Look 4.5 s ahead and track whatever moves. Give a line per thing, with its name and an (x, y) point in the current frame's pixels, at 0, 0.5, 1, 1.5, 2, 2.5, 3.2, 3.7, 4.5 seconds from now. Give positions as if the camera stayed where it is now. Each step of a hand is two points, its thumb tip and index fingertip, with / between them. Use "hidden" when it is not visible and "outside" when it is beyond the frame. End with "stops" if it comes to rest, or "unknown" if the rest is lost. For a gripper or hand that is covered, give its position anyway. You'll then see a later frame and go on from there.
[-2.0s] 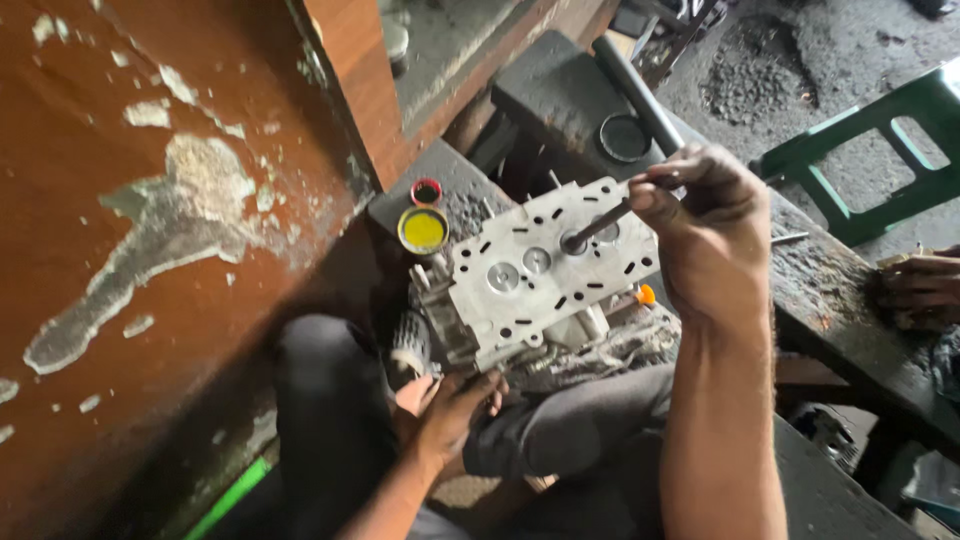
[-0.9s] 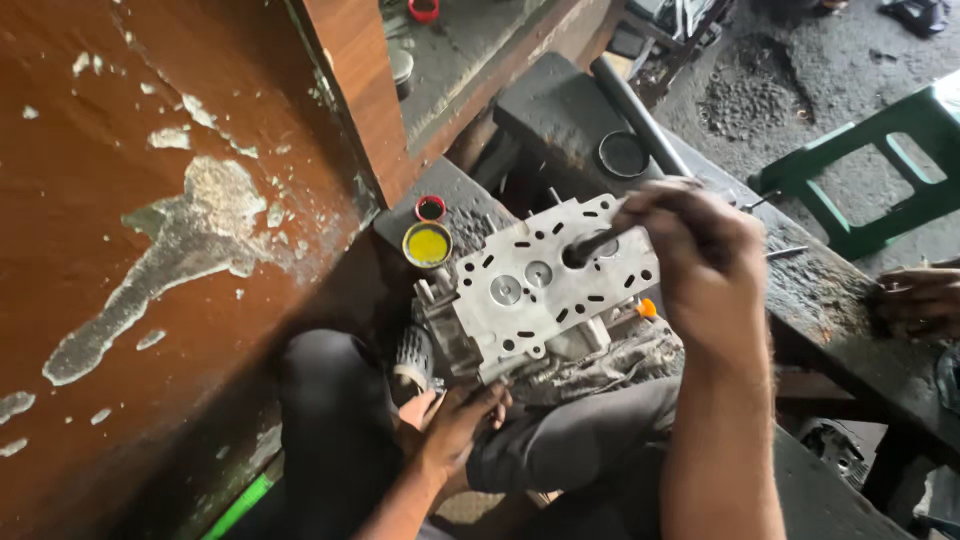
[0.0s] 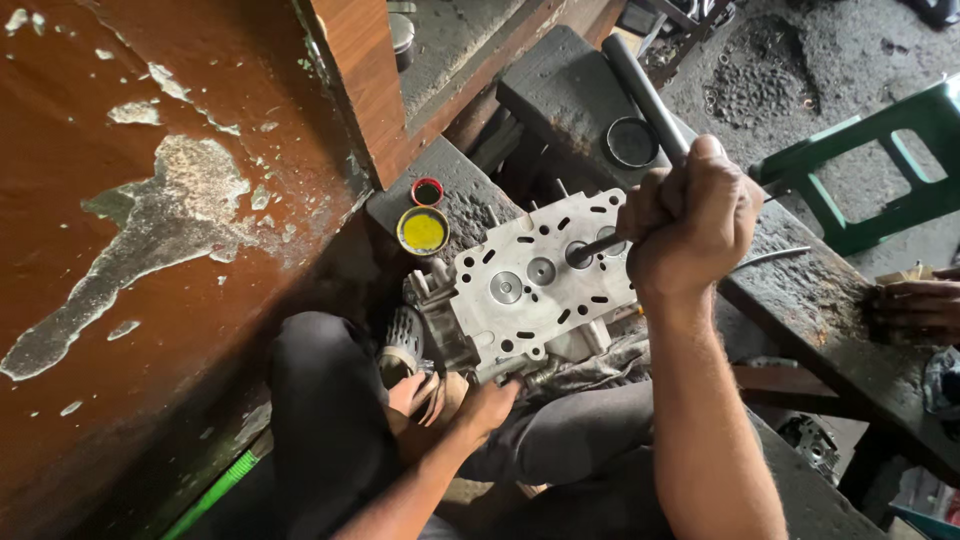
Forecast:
dark valve lapping stick: (612, 240) (613, 249) (619, 231) (623, 236) (628, 233) (623, 233) (635, 241) (649, 228) (625, 239)
left hand: (518, 383)/(512, 371) (522, 387)/(519, 378) (378, 301)/(376, 275) (380, 223)/(421, 191) (389, 216)/(424, 193) (391, 215)/(423, 193) (506, 270)/(555, 262) (524, 263)/(559, 257) (521, 406)/(499, 377)
right hand: (716, 158)/(695, 216) (733, 184)/(671, 219) (618, 239)/(651, 193) (626, 246)/(651, 196) (616, 245)/(655, 195) (606, 248)/(673, 177) (616, 250)/(688, 186) (638, 239)/(706, 192) (614, 252)/(651, 186)

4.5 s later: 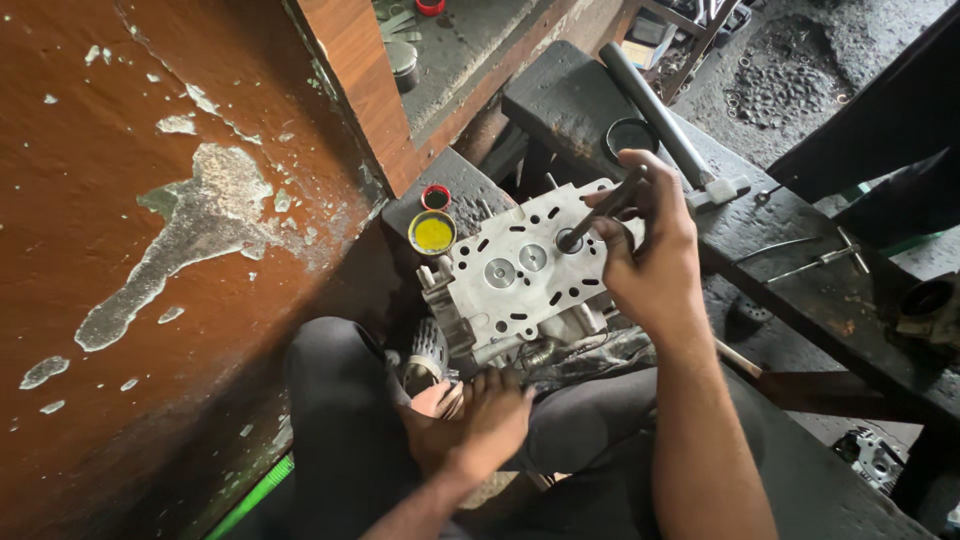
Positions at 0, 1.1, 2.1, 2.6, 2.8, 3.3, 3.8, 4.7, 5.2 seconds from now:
dark valve lapping stick: (605, 207) (603, 203) (604, 201) (604, 201) (600, 199) (588, 214) (627, 185) (589, 186) (615, 201)
left hand: (534, 391)/(512, 364) (566, 343)/(526, 271) (580, 291)/(555, 225) (530, 396)/(514, 367) (536, 379)/(537, 371) (543, 379)/(543, 364) (595, 122)/(613, 82) (603, 32)/outside (628, 134)/(636, 76)
right hand: (596, 220)/(623, 155) (591, 221)/(619, 154) (597, 218)/(627, 170) (582, 217)/(626, 159) (566, 215)/(628, 145) (647, 77)/(639, 141) (693, 82)/(615, 108) (645, 168)/(612, 137) (659, 169)/(630, 137)

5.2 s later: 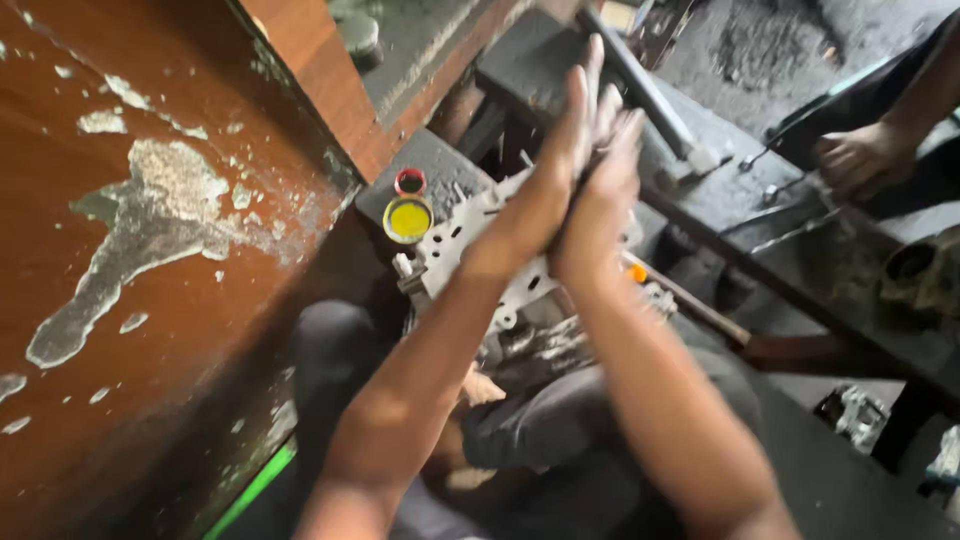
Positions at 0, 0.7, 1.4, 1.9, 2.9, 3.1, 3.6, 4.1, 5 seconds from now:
dark valve lapping stick: (585, 172) (567, 196) (577, 166) (542, 167) (565, 202) (603, 171) (545, 172) (580, 187) (550, 212)
left hand: (585, 100)/(596, 36) (396, 198)/(423, 172) (584, 95)/outside (581, 122)/(593, 76) (429, 200)/(454, 179) (575, 118)/(587, 73) (588, 71)/(594, 4) (573, 103)/(600, 57) (442, 353)/(413, 327)
right hand: (629, 135)/(600, 103) (646, 104)/(624, 159) (655, 94)/(635, 79) (628, 124)/(599, 89) (671, 83)/(628, 127) (687, 28)/(598, 36) (579, 149)/(591, 103) (650, 118)/(634, 88) (598, 124)/(584, 177)

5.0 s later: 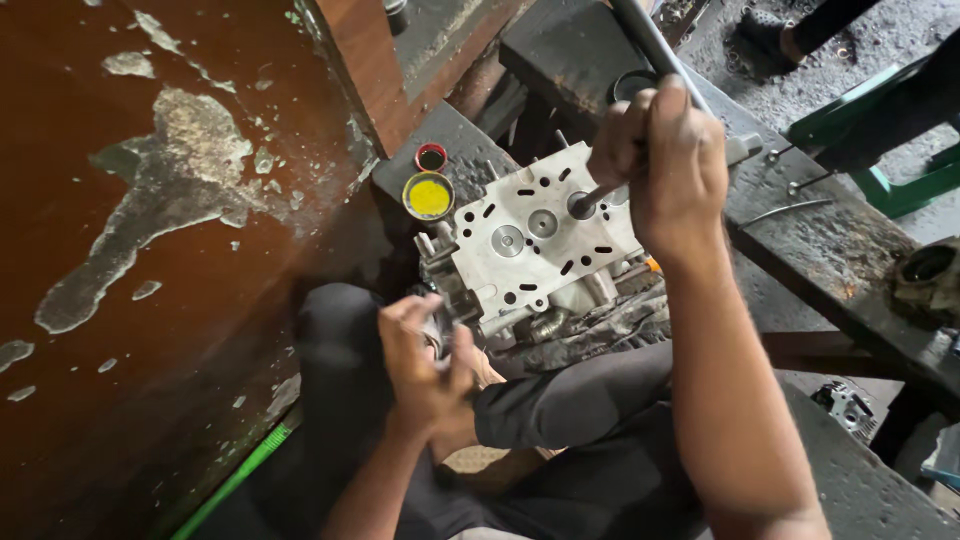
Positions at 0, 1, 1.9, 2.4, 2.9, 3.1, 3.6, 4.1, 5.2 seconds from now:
dark valve lapping stick: (605, 189) (624, 166) (628, 167) (632, 166) (639, 156) (636, 156) (632, 164) (641, 152) (635, 159)
left hand: (462, 333)/(435, 305) (516, 355)/(496, 315) (539, 249)/(564, 189) (535, 220)/(561, 190) (537, 219)/(561, 193) (534, 224)/(572, 198) (534, 217)/(560, 191) (533, 228)/(563, 197) (535, 417)/(568, 407)
right hand: (676, 94)/(641, 154) (598, 174)/(642, 136) (608, 180)/(646, 120) (606, 178)/(646, 127) (618, 169)/(657, 130) (613, 170)/(648, 131) (606, 180)/(642, 121) (626, 163)/(660, 126) (612, 178)/(651, 110)

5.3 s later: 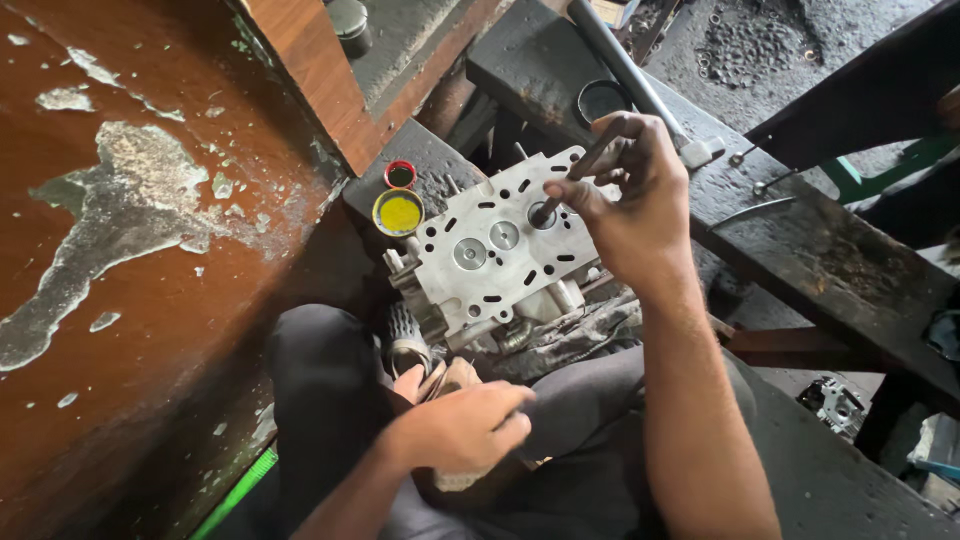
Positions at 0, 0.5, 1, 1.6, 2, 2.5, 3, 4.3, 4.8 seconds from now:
dark valve lapping stick: (581, 170) (585, 170) (587, 165) (583, 166) (575, 159) (570, 177) (608, 160) (568, 188) (579, 185)
left hand: (525, 422)/(534, 400) (524, 366)/(517, 358) (525, 365)/(509, 367) (528, 361)/(516, 355) (518, 367)/(519, 342) (513, 407)/(509, 402) (601, 77)/(621, 27) (323, 218)/(358, 154) (484, 173)/(506, 125)
right hand: (558, 190)/(592, 127) (549, 187)/(590, 125) (555, 188)/(587, 127) (557, 186)/(587, 125) (532, 188)/(581, 116) (615, 92)/(602, 151) (680, 78)/(638, 40) (609, 53)/(592, 150) (708, 30)/(591, 109)

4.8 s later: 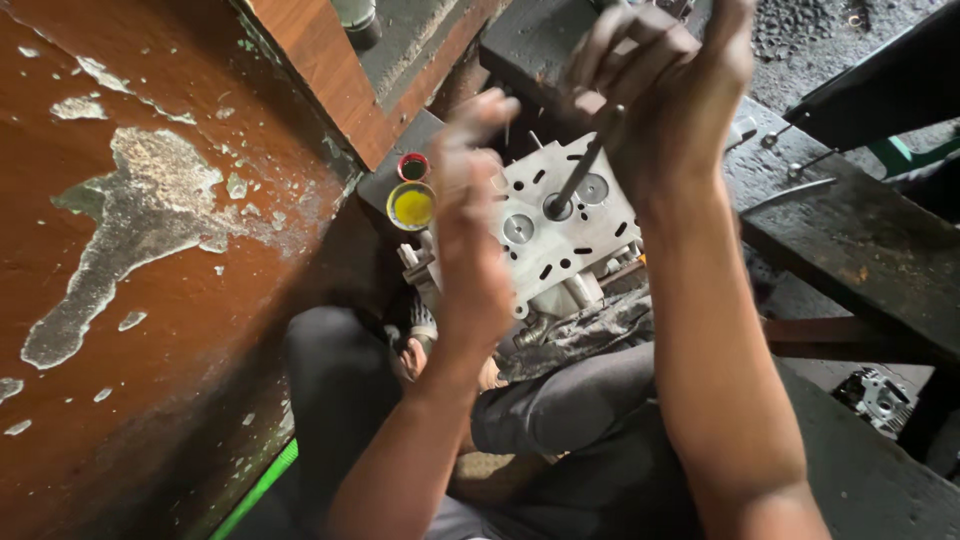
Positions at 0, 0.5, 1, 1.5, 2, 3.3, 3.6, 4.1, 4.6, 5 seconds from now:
dark valve lapping stick: (588, 158) (595, 159) (553, 144) (573, 156) hidden (579, 152) (587, 169) (611, 149) (626, 131) hidden
left hand: (488, 149)/(511, 97) (595, 17)/outside (625, 64)/outside (346, 215)/(377, 170) (568, 104)/(579, 61) (504, 263)/(490, 176) (378, 177)/(410, 132) (648, 78)/(651, 17) (651, 183)/(633, 93) (615, 185)/(599, 98)
right hand: outside/(600, 76) outside (599, 120)/(588, 123) (616, 57)/(588, 107) outside/(590, 64) (756, 4)/outside (669, 67)/(636, 142) (699, 71)/(671, 20) (699, 53)/(646, 31) (684, 65)/(637, 59)

